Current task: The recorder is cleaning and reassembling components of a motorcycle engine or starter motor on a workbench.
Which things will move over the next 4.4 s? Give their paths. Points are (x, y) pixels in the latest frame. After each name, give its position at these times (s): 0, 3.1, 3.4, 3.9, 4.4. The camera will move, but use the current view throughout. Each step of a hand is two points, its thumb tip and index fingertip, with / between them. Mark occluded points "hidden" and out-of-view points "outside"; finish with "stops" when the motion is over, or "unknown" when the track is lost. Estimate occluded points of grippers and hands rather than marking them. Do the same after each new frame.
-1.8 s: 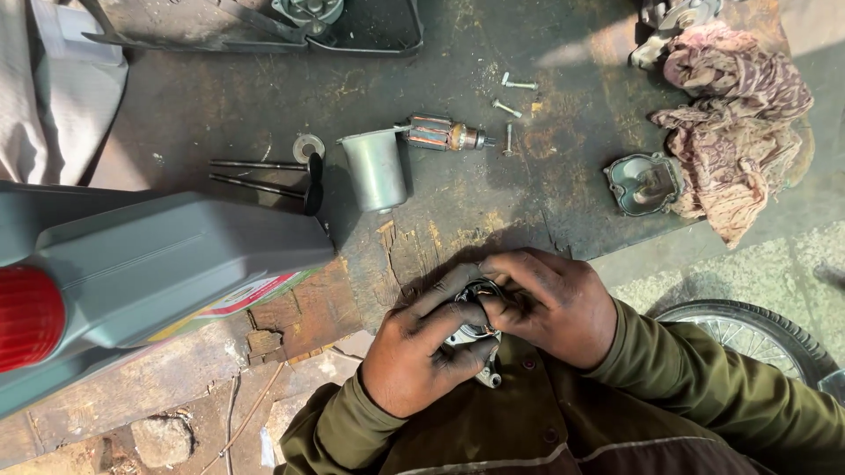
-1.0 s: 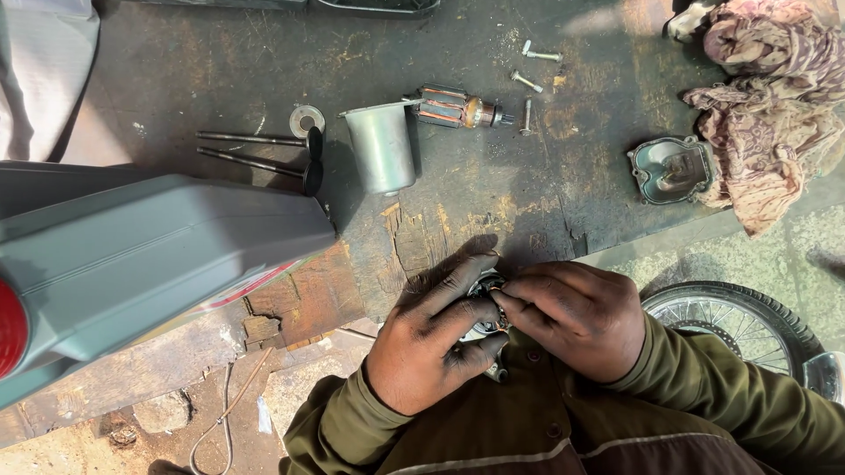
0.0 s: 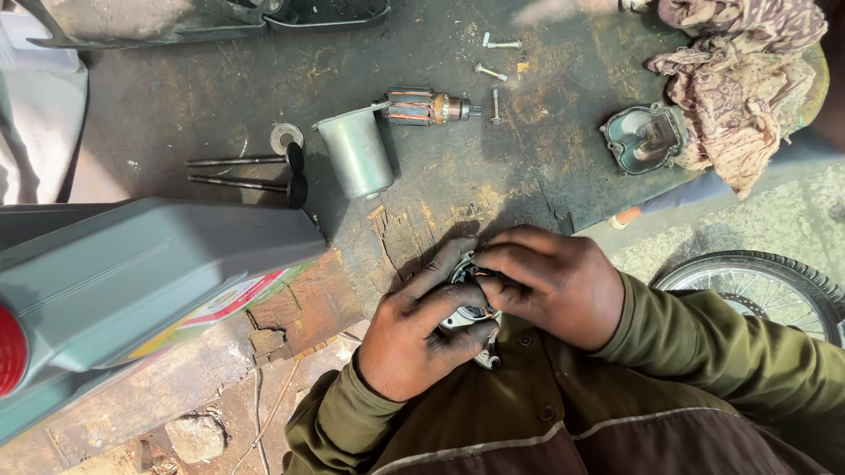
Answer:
silver starter motor end housing with brushes: (471, 303) (487, 230) (481, 258) (466, 258) (459, 263)
left hand: (490, 333)/(482, 301) (490, 275)/(476, 235) (499, 294)/(474, 261) (491, 299)/(468, 264) (478, 304)/(460, 266)
right hand: (485, 288)/(482, 260) outside (545, 291)/(529, 253) (525, 292)/(486, 276) (499, 301)/(476, 273)

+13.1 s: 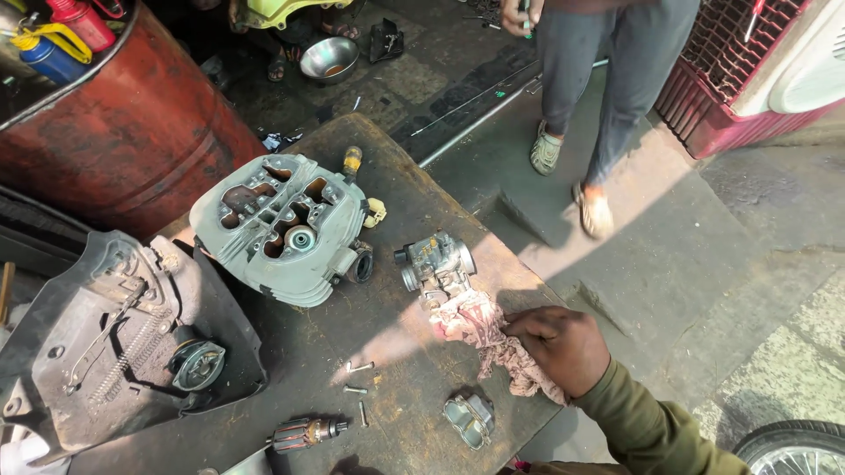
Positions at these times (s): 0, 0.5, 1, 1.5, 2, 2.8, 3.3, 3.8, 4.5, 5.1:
small metal pliers: hidden (587, 154) (616, 296) (621, 350) outside (410, 473) outside outside outside outside
right hand: (520, 332)/(512, 330) (604, 222)/(623, 203) (608, 302)/(607, 254) (638, 355)/(606, 337) outside (445, 460)/(391, 431) (436, 457)/(402, 457) (422, 470)/outside outside outside

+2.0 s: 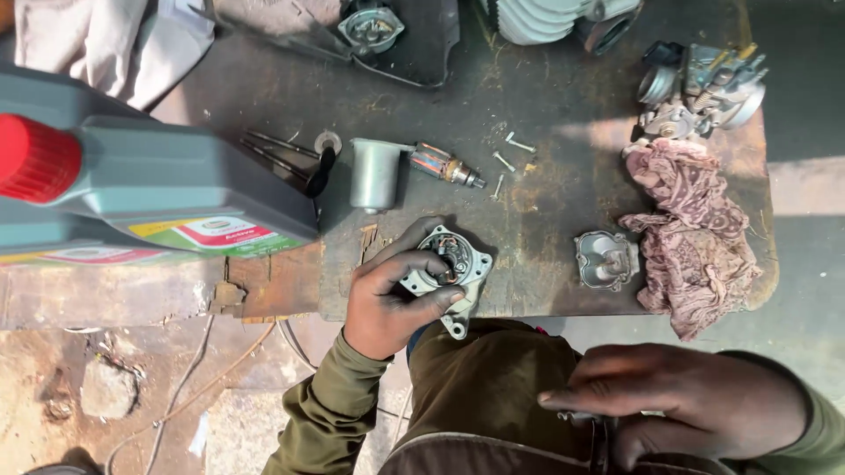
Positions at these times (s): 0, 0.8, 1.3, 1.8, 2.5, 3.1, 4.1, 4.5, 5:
silver starter motor end housing with brushes: (450, 267) (448, 271) (442, 271) (442, 276) (436, 281) (434, 278) (439, 276) (442, 278) (447, 279)
small metal pliers: (591, 425) (515, 282) (500, 285) (484, 291) (478, 298) (464, 298) (484, 279) (480, 283) (477, 291)
left hand: (456, 297)/(439, 273) (462, 302)/(441, 273) (458, 307)/(438, 273) (458, 312)/(440, 272) (453, 313)/(440, 276) (451, 303)/(436, 274) (457, 310)/(438, 274) (460, 314)/(443, 276) (460, 319)/(445, 276)
right hand: (614, 446)/(549, 398) (550, 298)/(530, 234) (539, 288)/(520, 264) (526, 288)/(498, 277) (522, 294)/(489, 287) (493, 331)/(463, 276) (515, 301)/(506, 249) (514, 307)/(491, 256) (511, 319)/(489, 263)

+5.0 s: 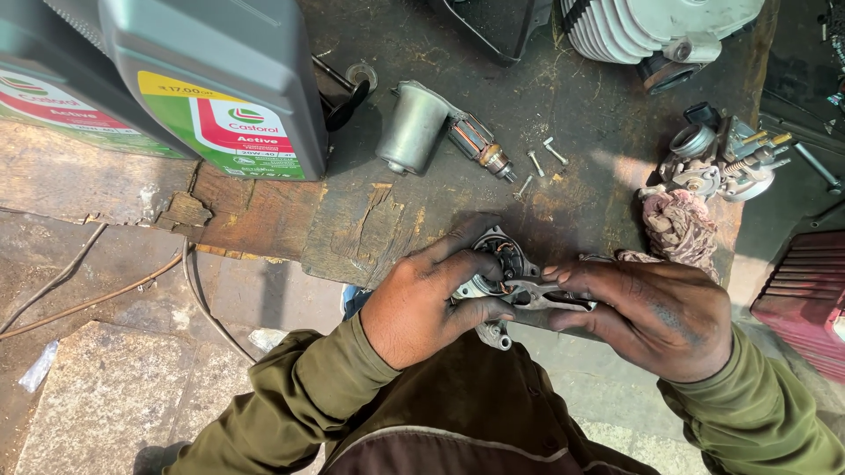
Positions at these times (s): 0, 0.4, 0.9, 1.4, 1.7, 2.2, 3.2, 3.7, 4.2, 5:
small metal pliers: (541, 296) (533, 303) (530, 293) (537, 293) (538, 290) (538, 286) (543, 295) (558, 291) (560, 296) (548, 295)
left hand: (502, 319)/(492, 270) (500, 317)/(489, 260) (503, 311)/(487, 260) (509, 314)/(491, 265) (505, 303)/(488, 260) (510, 308)/(495, 261) (509, 309)/(499, 264) (514, 313)/(504, 268) (515, 319)/(502, 274) (522, 327)/(501, 280)
right hand: (559, 330)/(564, 270) (548, 335)/(556, 285) (544, 329)/(554, 278) (543, 331)/(556, 268) (551, 325)/(561, 276) (553, 323)/(555, 267) (542, 322)/(546, 264) (558, 322)/(565, 259) (584, 316)/(579, 272) (582, 311)/(581, 290)

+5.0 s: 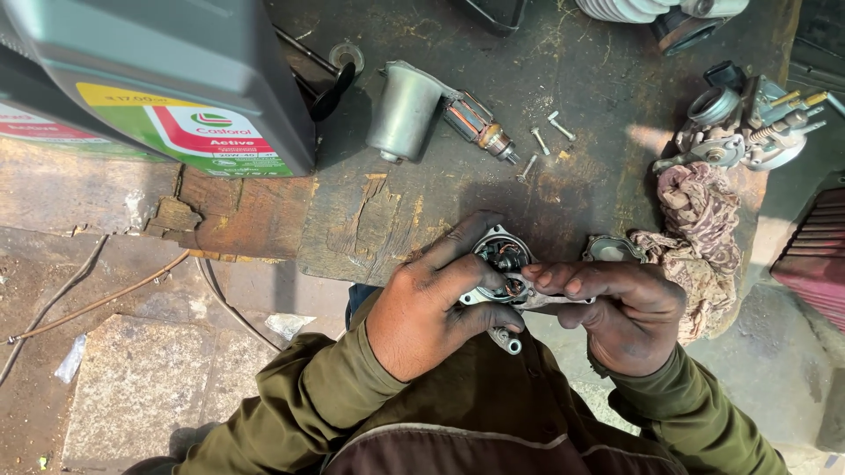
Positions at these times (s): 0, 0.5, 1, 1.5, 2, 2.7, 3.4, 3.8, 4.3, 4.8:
silver starter motor end housing with brushes: (500, 270) (505, 274) (505, 278) (512, 298) (520, 302) (517, 295) stops
small metal pliers: (543, 294) (543, 298) (544, 307) (560, 335) (564, 339) (555, 321) (554, 315) (564, 316) (554, 327) (550, 321)
left hand: (515, 331)/(491, 283) (521, 324)/(482, 273) (521, 327)/(488, 268) (523, 350)/(494, 293) (526, 360)/(506, 312) (526, 345)/(512, 286) (517, 339)/(517, 282) (521, 340)/(511, 283) (511, 341)/(509, 282) (526, 341)/(503, 279)
right hand: (579, 310)/(577, 289) (574, 312)/(563, 290) (578, 328)/(567, 295) (561, 374)/(561, 328) (572, 376)/(583, 335) (553, 353)/(572, 317) (562, 342)/(576, 302) (577, 343)/(594, 308) (554, 360)/(575, 317) (547, 347)/(568, 300)

